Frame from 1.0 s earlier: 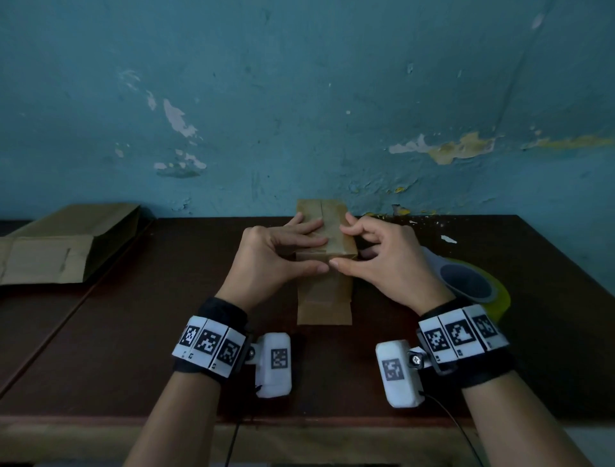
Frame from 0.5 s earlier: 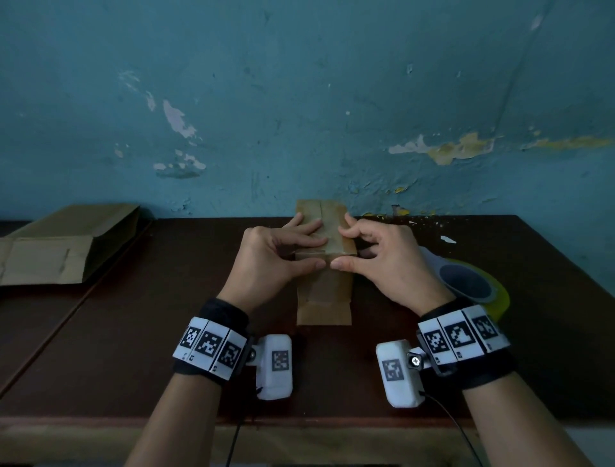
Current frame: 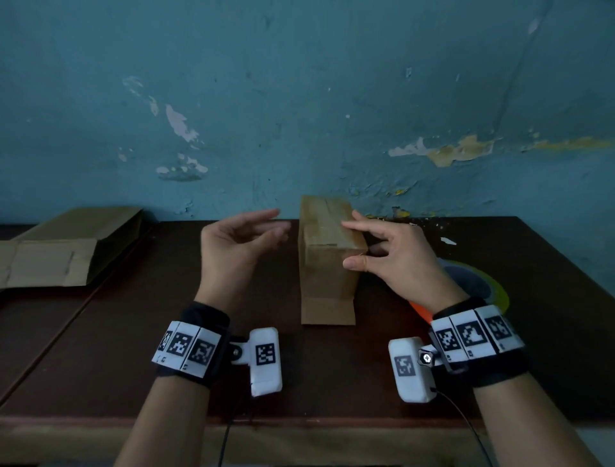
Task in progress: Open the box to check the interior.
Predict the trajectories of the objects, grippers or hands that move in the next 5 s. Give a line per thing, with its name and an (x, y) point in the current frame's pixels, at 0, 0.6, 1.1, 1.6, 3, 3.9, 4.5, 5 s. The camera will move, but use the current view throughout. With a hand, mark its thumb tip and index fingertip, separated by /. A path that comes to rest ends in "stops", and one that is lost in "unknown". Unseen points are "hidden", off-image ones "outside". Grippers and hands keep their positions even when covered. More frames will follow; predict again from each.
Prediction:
small taped cardboard box: (330, 258) (334, 252) (328, 232) (317, 232) (322, 254) (331, 259) (331, 260) (325, 264)
left hand: (280, 235)/(276, 216) (273, 249)/(272, 239) (278, 251)/(259, 229) (268, 233)/(265, 225) (295, 257)/(287, 212) (282, 211)/(313, 222) (270, 201)/(300, 210) (262, 205)/(287, 207)
right hand: (344, 266)/(343, 219) (359, 257)/(357, 213) (385, 228)/(379, 210) (385, 226)/(367, 232) (340, 225)/(346, 223) (372, 204)/(368, 208) (391, 197)/(375, 205) (381, 184)/(356, 190)

